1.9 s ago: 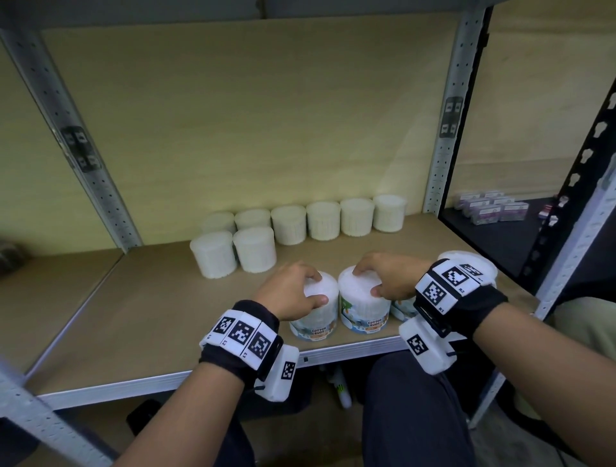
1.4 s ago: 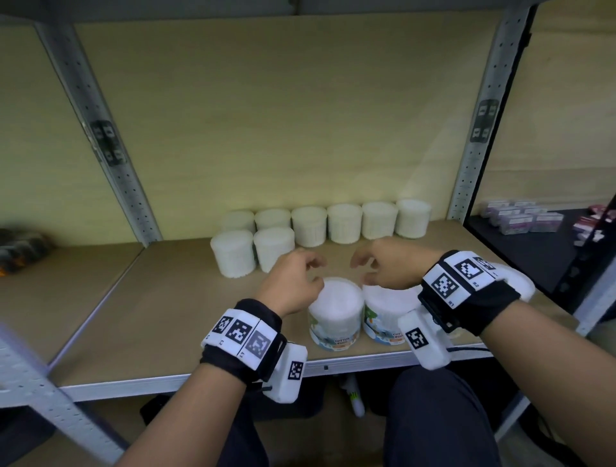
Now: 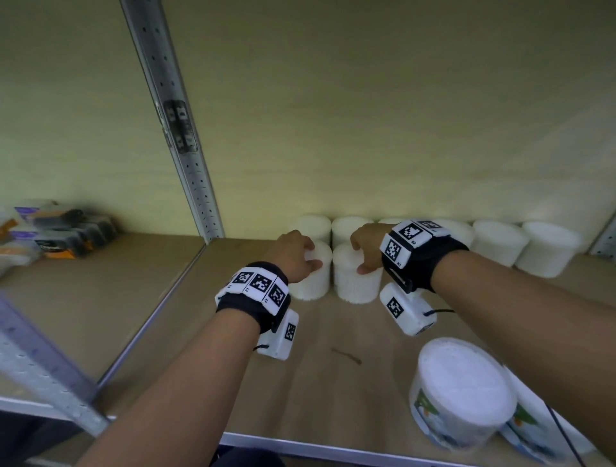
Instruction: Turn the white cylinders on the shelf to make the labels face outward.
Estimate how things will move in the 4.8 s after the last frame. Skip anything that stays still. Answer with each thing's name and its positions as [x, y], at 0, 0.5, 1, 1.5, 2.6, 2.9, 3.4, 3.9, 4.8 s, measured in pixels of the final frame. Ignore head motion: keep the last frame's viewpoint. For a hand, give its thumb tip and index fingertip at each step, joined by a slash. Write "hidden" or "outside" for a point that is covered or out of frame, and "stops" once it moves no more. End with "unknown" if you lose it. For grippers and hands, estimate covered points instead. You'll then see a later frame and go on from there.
left hand: [320, 260]/[311, 244] [320, 260]/[312, 243] [320, 262]/[311, 245] [320, 263]/[311, 246] [291, 263]/[321, 251] [315, 253]/[309, 239] [296, 266]/[318, 247] [323, 254]/[307, 244] [313, 261]/[315, 247]
right hand: [352, 267]/[362, 246] [361, 258]/[356, 241] [356, 266]/[358, 245] [344, 263]/[360, 242] [365, 265]/[347, 240] [364, 264]/[352, 243] [363, 258]/[351, 241] [364, 260]/[350, 240] [363, 255]/[353, 241]

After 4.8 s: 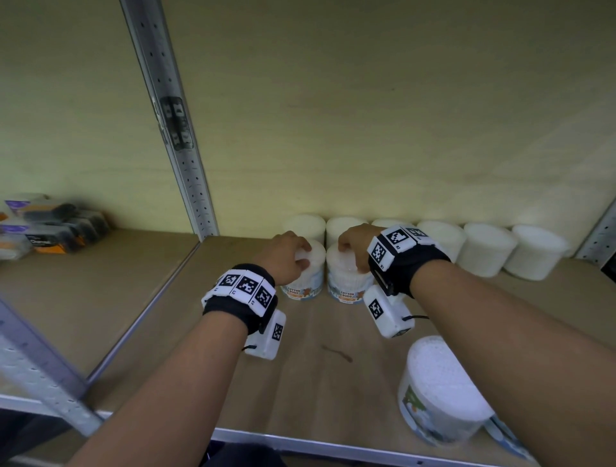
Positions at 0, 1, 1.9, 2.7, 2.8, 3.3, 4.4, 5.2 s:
white cylindrical tub with label: [303, 272] [280, 332] [292, 384] [301, 403] [301, 403] [301, 403] hidden hidden
white cylindrical tub with label: [348, 273] [341, 346] [369, 406] [385, 398] [385, 398] hidden hidden hidden
left hand: [307, 260]/[309, 246] [290, 322]/[291, 301] [309, 375]/[306, 346] [414, 271]/[408, 252] [445, 256]/[437, 238] [534, 237]/[517, 220] [507, 243]/[490, 230] [508, 243]/[491, 230]
right hand: [356, 255]/[346, 241] [357, 335]/[334, 301] [384, 394]/[350, 343] [456, 280]/[446, 268] [490, 266]/[482, 257] [564, 239]/[562, 233] [558, 250]/[541, 235] [549, 243]/[527, 232]

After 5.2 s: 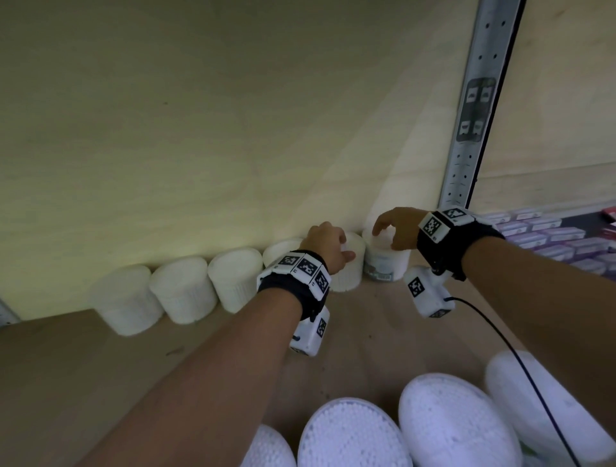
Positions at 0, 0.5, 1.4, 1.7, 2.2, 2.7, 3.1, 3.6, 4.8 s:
left hand: [354, 252]/[341, 238] [353, 251]/[340, 239] [353, 250]/[341, 239] [353, 250]/[341, 239] [353, 250]/[342, 239] [335, 251]/[354, 243] [355, 241]/[339, 232] [336, 250]/[357, 245] [350, 251]/[344, 237]
right hand: [393, 241]/[377, 232] [372, 240]/[388, 226] [376, 239]/[391, 224] [376, 240]/[386, 222] [391, 243]/[377, 226] [391, 244]/[377, 228] [393, 239]/[379, 225] stops

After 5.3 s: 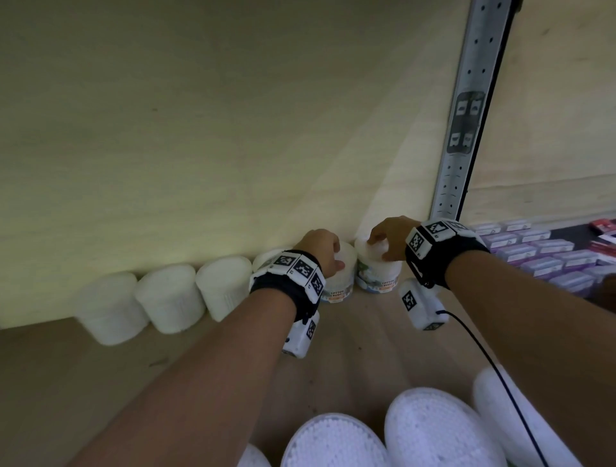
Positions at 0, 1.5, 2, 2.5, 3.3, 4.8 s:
white cylindrical tub with label: [377, 267] [447, 344] [453, 347] [450, 344] [445, 353] hidden
white cylindrical tub with label: [337, 274] [381, 355] [389, 360] [388, 359] [372, 373] [372, 373]
white cylindrical tub with label: [266, 259] [266, 259] [266, 259] [266, 259] [266, 259] [273, 282]
left hand: [344, 261]/[335, 246] [404, 355]/[383, 321] [416, 368]/[392, 331] [415, 369]/[391, 333] [266, 283]/[261, 268] [237, 273]/[231, 253]
right hand: [383, 254]/[370, 235] [454, 345]/[443, 310] [454, 353]/[443, 317] [455, 350]/[438, 312] [327, 270]/[334, 265] [282, 265]/[277, 252]

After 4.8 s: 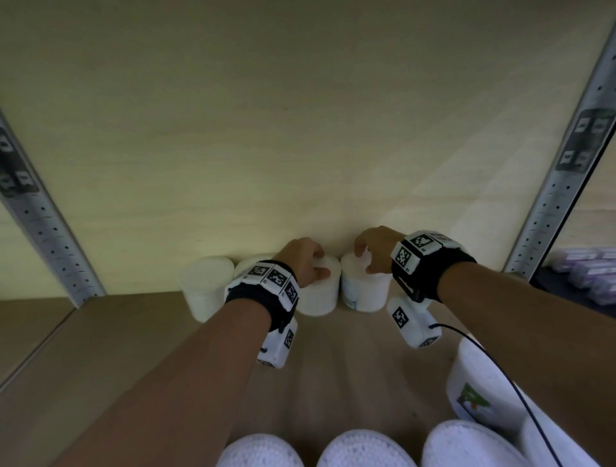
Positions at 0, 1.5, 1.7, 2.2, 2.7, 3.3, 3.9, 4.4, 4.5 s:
left hand: [328, 269]/[319, 250] [328, 271]/[319, 251] [328, 270]/[320, 252] [328, 270]/[320, 252] [328, 270]/[321, 252] [323, 273]/[325, 256] [332, 268]/[317, 255] [305, 272]/[333, 260] [306, 272]/[332, 259]
right hand: [369, 267]/[361, 254] [350, 267]/[369, 255] [349, 267]/[370, 261] [358, 265]/[358, 248] [356, 270]/[364, 251] [361, 276]/[359, 247] stops

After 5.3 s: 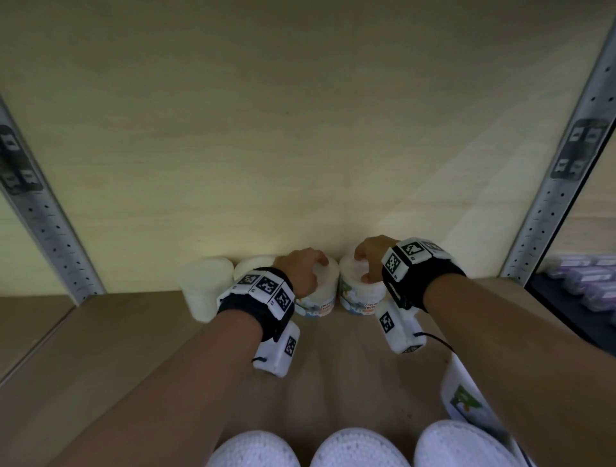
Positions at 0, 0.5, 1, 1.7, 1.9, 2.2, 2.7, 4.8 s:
white cylindrical tub with label: [362, 285] [360, 285] [361, 287] [379, 335] [388, 356] [405, 379] [412, 385] hidden
white cylindrical tub with label: [317, 288] [317, 289] [318, 289] [329, 339] [334, 358] [337, 364] [340, 367] [356, 389]
white cylindrical tub with label: [250, 267] [250, 267] [250, 267] [250, 267] [250, 267] [250, 267] [250, 267] [265, 289]
left hand: [313, 277]/[325, 260] [330, 274]/[318, 259] [325, 280]/[324, 261] [334, 337]/[340, 307] [341, 366]/[347, 330] [347, 396]/[352, 352] [352, 411]/[356, 364] [218, 283]/[215, 264]
right hand: [361, 280]/[357, 256] [364, 277]/[359, 255] [360, 281]/[357, 256] [373, 325]/[384, 304] [379, 349]/[388, 317] [405, 388]/[408, 344] [407, 406]/[406, 352] [259, 277]/[266, 262]

